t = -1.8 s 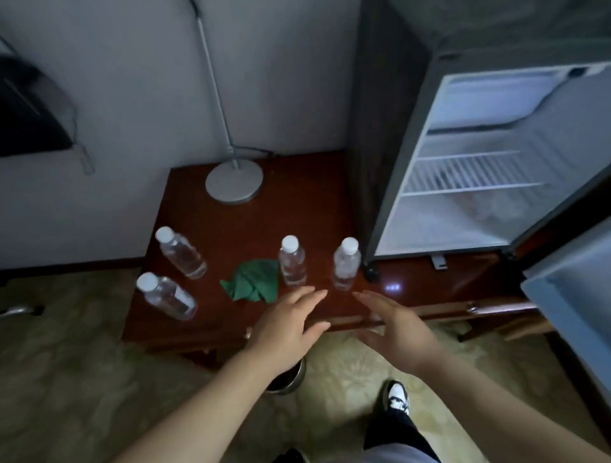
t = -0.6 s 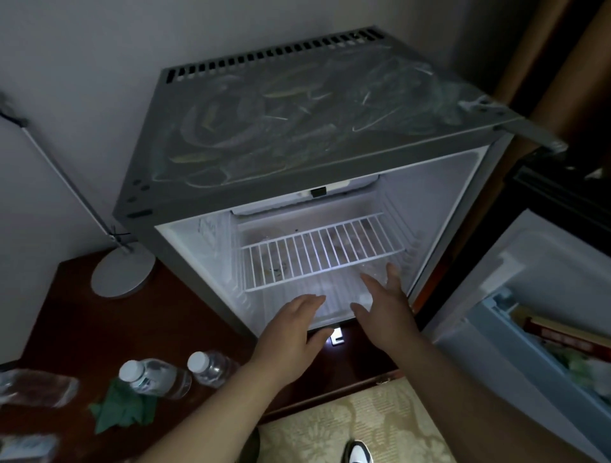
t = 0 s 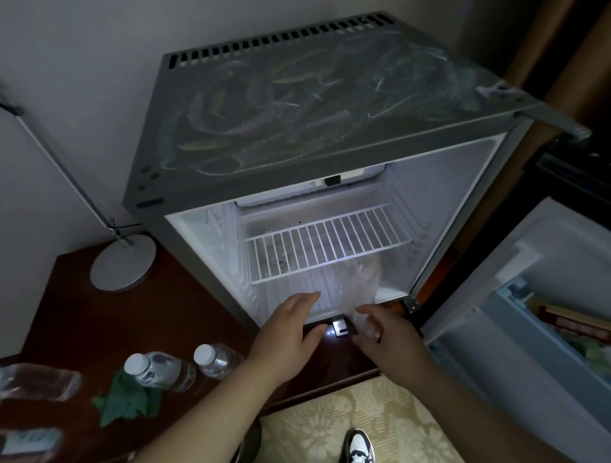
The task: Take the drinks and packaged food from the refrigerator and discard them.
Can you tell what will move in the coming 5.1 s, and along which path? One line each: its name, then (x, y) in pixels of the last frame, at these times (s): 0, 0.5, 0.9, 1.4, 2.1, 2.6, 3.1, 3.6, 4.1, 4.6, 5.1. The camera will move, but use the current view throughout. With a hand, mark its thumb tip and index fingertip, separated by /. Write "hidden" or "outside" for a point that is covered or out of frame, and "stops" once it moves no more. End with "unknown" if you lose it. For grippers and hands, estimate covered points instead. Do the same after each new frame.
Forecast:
clear plastic bag: (363, 288) (373, 304) (367, 319) (317, 362) (264, 435) outside outside (205, 451) stops
left hand: (324, 323)/(318, 289) (367, 290)/(364, 264) (351, 302)/(357, 296) (295, 347)/(301, 330) (228, 441)/(234, 412) outside outside outside outside (215, 430)/(221, 371) (301, 336)/(288, 295)
right hand: (356, 340)/(357, 312) (367, 341)/(382, 299) (360, 331)/(376, 291) (311, 380)/(316, 319) (248, 455)/(259, 385) outside outside/(193, 455) outside/(199, 456) outside/(154, 456) (277, 401)/(292, 343) (306, 316)/(311, 279)

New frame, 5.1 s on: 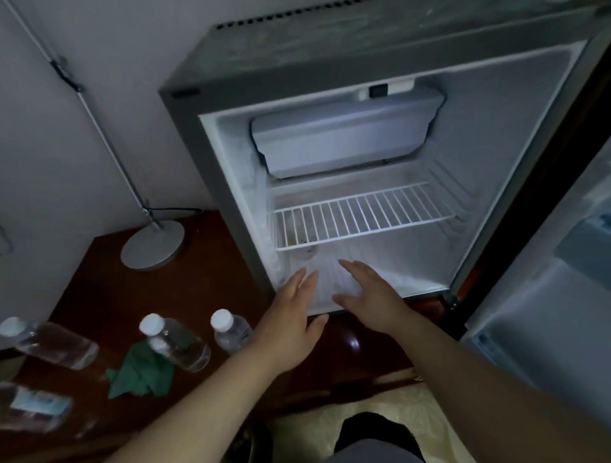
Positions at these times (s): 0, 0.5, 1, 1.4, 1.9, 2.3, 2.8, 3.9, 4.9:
clear plastic cup with yellow star: (305, 250) (305, 250) (305, 250) (318, 240) (336, 256) (352, 280) (326, 336) outside outside
left hand: (327, 312)/(315, 266) (313, 270)/(305, 236) (320, 268)/(310, 232) (312, 265)/(305, 227) (324, 270)/(336, 229) (350, 296)/(349, 258) (316, 364)/(312, 318) outside outside
right hand: (333, 296)/(340, 258) (324, 246)/(332, 216) (321, 256)/(320, 222) (338, 248)/(334, 229) (355, 259)/(353, 244) (373, 284)/(373, 263) (344, 333)/(345, 312) outside outside

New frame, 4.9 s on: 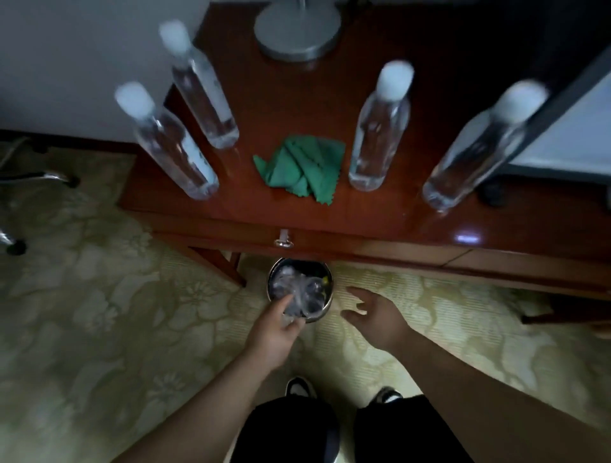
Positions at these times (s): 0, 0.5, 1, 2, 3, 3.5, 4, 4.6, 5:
white drinking straw: hidden hidden hidden (586, 130) (324, 308) (227, 312) (275, 282) hidden hidden
left hand: (304, 318)/(291, 293) (499, 241)/(491, 170) outside outside (280, 284)/(280, 286) (194, 323)/(196, 317) (257, 292)/(259, 285) (289, 298)/(290, 266) (527, 273)/(557, 203)
right hand: (342, 310)/(343, 289) (537, 272)/(549, 219) (603, 174)/(602, 146) (599, 178)/(601, 166) (397, 362)/(403, 363) (300, 333)/(303, 322) (310, 307)/(311, 305) (358, 313)/(360, 295) outside

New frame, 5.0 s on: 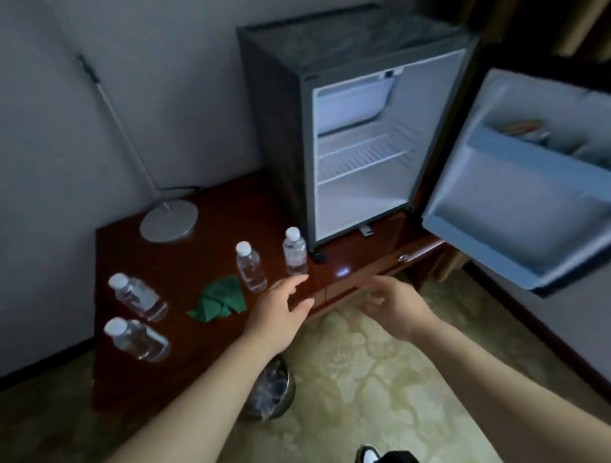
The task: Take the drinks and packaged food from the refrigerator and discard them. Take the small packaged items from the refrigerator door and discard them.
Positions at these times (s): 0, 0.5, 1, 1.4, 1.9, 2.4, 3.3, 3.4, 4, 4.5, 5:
green and white torn wrapper: hidden (579, 149) (579, 149) (579, 149) (579, 149) (584, 143) (605, 89) (582, 93) (356, 207) (209, 377) (233, 402)
small crumpled wrapper scrap: hidden outside outside outside outside outside outside outside (395, 207) (270, 354) (281, 381)
left hand: (310, 299)/(307, 274) (451, 217)/(452, 187) (542, 148)/(548, 121) (589, 141)/(605, 121) (593, 138)/(610, 133) (588, 132)/(589, 136) (582, 80)/(592, 75) (558, 84)/(567, 79) (336, 208)/(341, 203) (197, 378)/(197, 376) (228, 407)/(230, 405)
right hand: (362, 307)/(357, 289) (511, 230)/(513, 209) outside outside outside outside outside outside (413, 205)/(411, 198) (282, 353)/(280, 350) (282, 380)/(283, 379)

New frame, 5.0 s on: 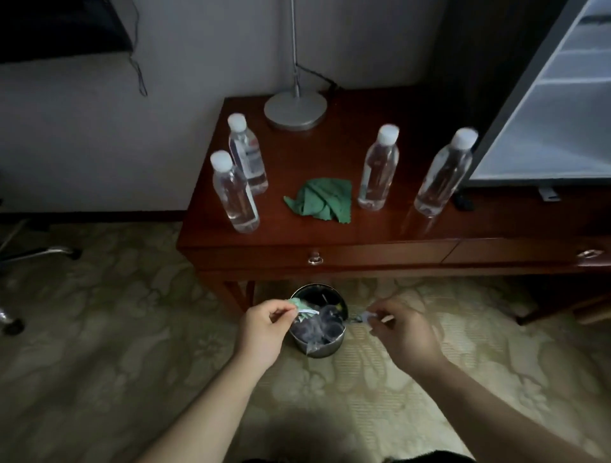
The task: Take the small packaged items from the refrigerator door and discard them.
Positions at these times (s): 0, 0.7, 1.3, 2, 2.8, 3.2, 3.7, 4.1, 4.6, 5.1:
green and white torn wrapper: (303, 308) (305, 333) stops
left hand: (295, 312)/(299, 309) (306, 329)/(306, 320) (482, 232)/(482, 206) outside outside outside outside outside outside (563, 17)/outside
right hand: (366, 317)/(366, 316) (333, 329)/(330, 322) (558, 256)/(554, 231) unknown

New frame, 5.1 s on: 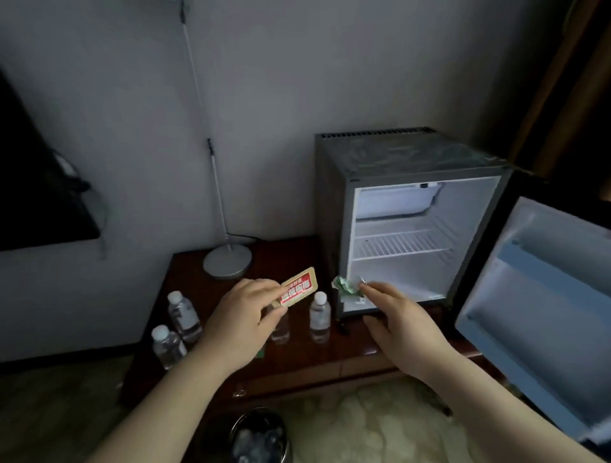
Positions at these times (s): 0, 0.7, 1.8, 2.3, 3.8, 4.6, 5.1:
red and tan flat packet: (297, 288) (129, 344) (228, 456) (228, 453) hidden hidden hidden
crumpled green and white wrapper: (347, 286) (201, 344) (248, 453) hidden hidden hidden hidden
left hand: (282, 306)/(287, 282) (123, 362)/(136, 335) outside/(227, 449) outside/(236, 447) (506, 407)/(507, 351) (582, 279)/(593, 271) outside
right hand: (370, 318)/(359, 283) (214, 374)/(209, 339) outside/(251, 451) outside/(257, 448) outside outside outside

